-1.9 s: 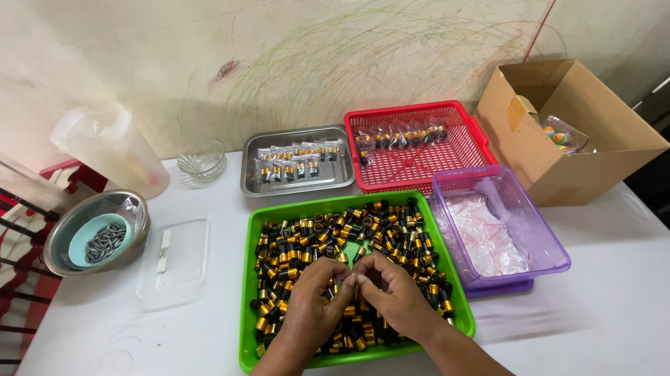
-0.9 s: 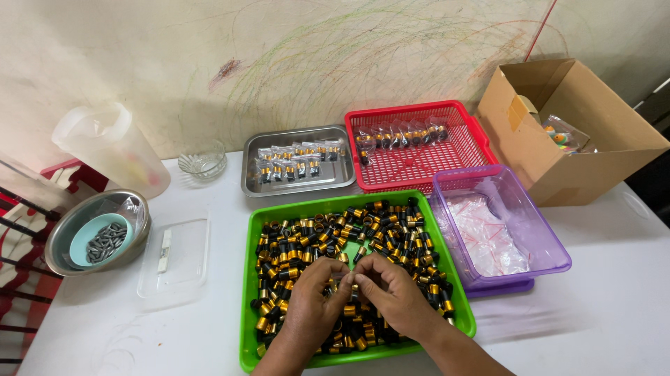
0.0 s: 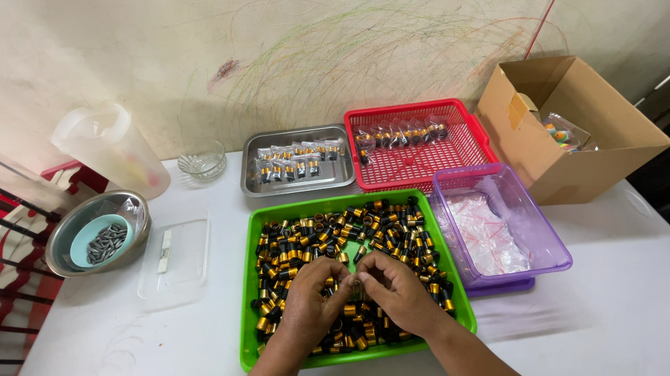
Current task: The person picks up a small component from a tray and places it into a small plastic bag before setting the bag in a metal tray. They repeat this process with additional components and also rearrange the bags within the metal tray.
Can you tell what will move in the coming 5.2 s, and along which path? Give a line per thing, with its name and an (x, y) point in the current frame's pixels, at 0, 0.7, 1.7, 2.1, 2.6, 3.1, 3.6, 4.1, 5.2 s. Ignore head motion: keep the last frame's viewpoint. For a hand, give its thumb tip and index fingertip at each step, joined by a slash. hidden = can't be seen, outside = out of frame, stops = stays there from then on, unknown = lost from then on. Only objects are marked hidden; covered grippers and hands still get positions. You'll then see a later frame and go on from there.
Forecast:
small clear bag containing a black and gold component: (355, 288) (355, 287) (357, 284) (356, 284) (353, 282) (354, 284) (354, 284) (353, 286) (366, 258)
left hand: (354, 277)/(346, 283) (354, 279)/(346, 284) (350, 275)/(344, 283) (350, 275)/(344, 282) (348, 275)/(343, 280) (355, 278)/(348, 283) (353, 276)/(346, 281) (356, 278)/(346, 283) (364, 288)/(356, 281)
right hand: (358, 275)/(360, 283) (358, 277)/(359, 284) (362, 273)/(363, 280) (362, 273)/(363, 280) (358, 276)/(360, 283) (358, 278)/(360, 284) (357, 278)/(360, 286) (350, 281)/(358, 292) (377, 259)/(373, 266)

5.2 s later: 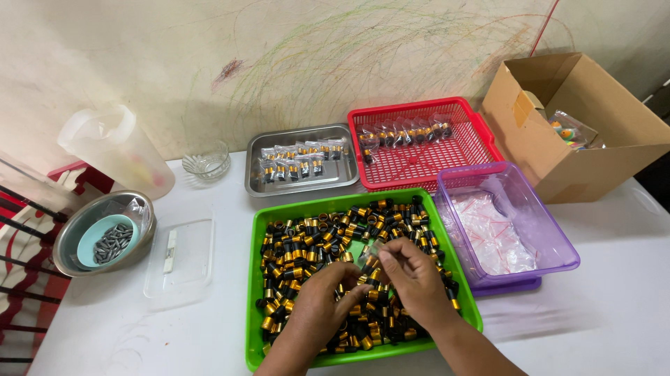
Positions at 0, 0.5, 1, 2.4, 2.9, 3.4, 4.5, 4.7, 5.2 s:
small clear bag containing a black and gold component: (371, 258) (358, 224) (338, 146) (324, 164) stops
left hand: (369, 288)/(360, 281) (378, 292)/(368, 292) stops
right hand: (381, 259)/(378, 266) (372, 224)/(369, 224) (347, 143)/(349, 147) (335, 153)/(329, 158) (328, 149)/(320, 148) (334, 163)/(324, 166) (367, 225)/(368, 205) (464, 221)/(474, 233) (500, 247)/(504, 246)

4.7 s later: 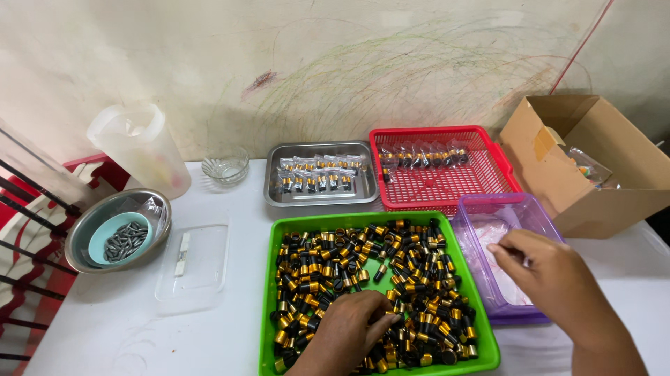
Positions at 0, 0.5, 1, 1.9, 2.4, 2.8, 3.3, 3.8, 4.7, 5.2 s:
small clear plastic bag: hidden hidden (500, 268) (518, 220) (382, 301) (385, 308) (386, 301) (387, 290) (385, 315) (382, 311)
left hand: (399, 317)/(388, 318) (399, 318)/(387, 319) (399, 319)/(388, 320) (400, 320)/(386, 320) (390, 300)/(381, 277) (385, 300)/(380, 298) (379, 296)/(375, 296) (390, 303)/(374, 272) (395, 330)/(399, 304) (395, 318)/(395, 304)
right hand: (494, 252)/(503, 264) (521, 280)/(525, 279) (505, 277)/(503, 279) (528, 226)/(525, 228) (394, 299)/(397, 301) (389, 303)/(388, 311) (395, 295)/(392, 292) (398, 286)/(392, 284) (386, 305)/(412, 322) (387, 303)/(391, 314)

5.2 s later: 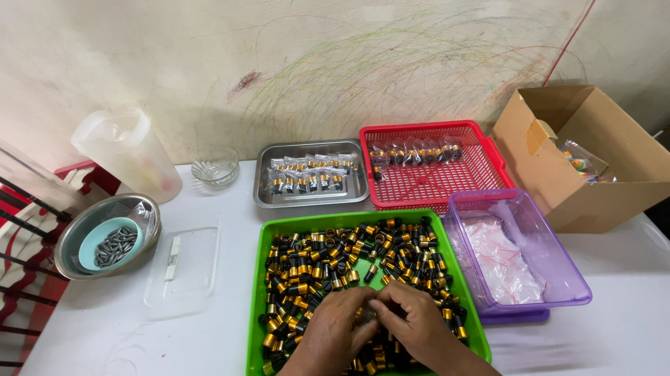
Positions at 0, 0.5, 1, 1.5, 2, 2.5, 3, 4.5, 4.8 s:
small clear plastic bag: (366, 312) (370, 307) (338, 289) (348, 297) (364, 309) (356, 305) (358, 304) (363, 306) (364, 307)
left hand: (379, 319)/(379, 305) (381, 313)/(377, 309) (353, 287)/(343, 274) (365, 297)/(358, 295) (386, 319)/(368, 307) (376, 305)/(368, 296) (379, 308)/(367, 301) (381, 313)/(371, 304) (382, 315)/(370, 305)
right hand: (372, 304)/(376, 315) (384, 294)/(387, 315) (402, 278)/(400, 294) (368, 303)/(370, 308) (372, 319)/(365, 310) (365, 308)/(373, 312) (362, 310)/(359, 300) (389, 304)/(381, 293) (384, 305)/(379, 294)

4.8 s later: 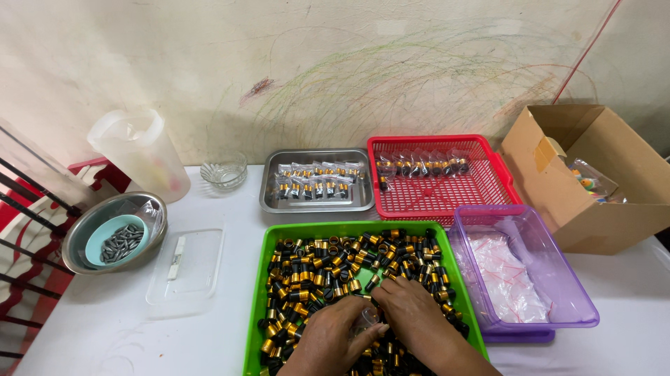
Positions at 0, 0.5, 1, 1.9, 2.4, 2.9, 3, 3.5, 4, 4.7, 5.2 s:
small clear plastic bag: (365, 319) (365, 320) (365, 316) (330, 297) (320, 291) (321, 293) (324, 293) (330, 297) (333, 300) (352, 308) (353, 310)
black and gold component: hidden hidden hidden hidden hidden hidden hidden hidden (379, 284) (369, 297) (355, 308)
left hand: (384, 328)/(372, 317) (384, 329)/(371, 321) (382, 327)/(373, 315) (350, 292)/(344, 285) (340, 286)/(334, 279) (341, 285)/(337, 281) (343, 287)/(337, 279) (348, 292)/(343, 284) (355, 296)/(347, 287) (366, 314)/(358, 301) (365, 315)/(359, 304)
right hand: (386, 318)/(381, 306) (384, 313)/(382, 308) (370, 292)/(369, 291) (386, 292)/(384, 285) (394, 289)/(385, 268) (348, 318)/(345, 303) (345, 324)/(335, 294) (339, 310)/(337, 297) (377, 295)/(371, 275) (373, 304)/(375, 296) (356, 320)/(352, 314)

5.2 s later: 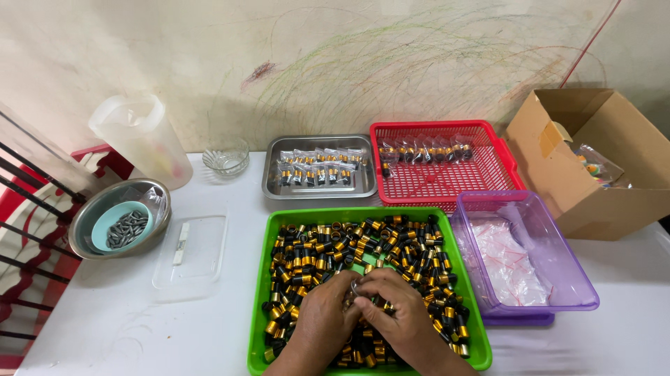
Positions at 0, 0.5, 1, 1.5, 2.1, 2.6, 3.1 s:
small clear plastic bag: (355, 291) (360, 286) (367, 278) (370, 277) (369, 278) (369, 279) (356, 294)
left hand: (366, 296)/(361, 286) (372, 295)/(369, 286) (368, 289)/(368, 284) (362, 280)/(361, 285) (362, 283)/(359, 289) (360, 281)/(360, 283) (367, 300)/(365, 268)
right hand: (357, 300)/(354, 295) (372, 284)/(366, 293) (382, 280)/(370, 279) (380, 282)/(369, 278) (377, 283)/(368, 279) (377, 283)/(365, 280) (362, 296)/(350, 297)

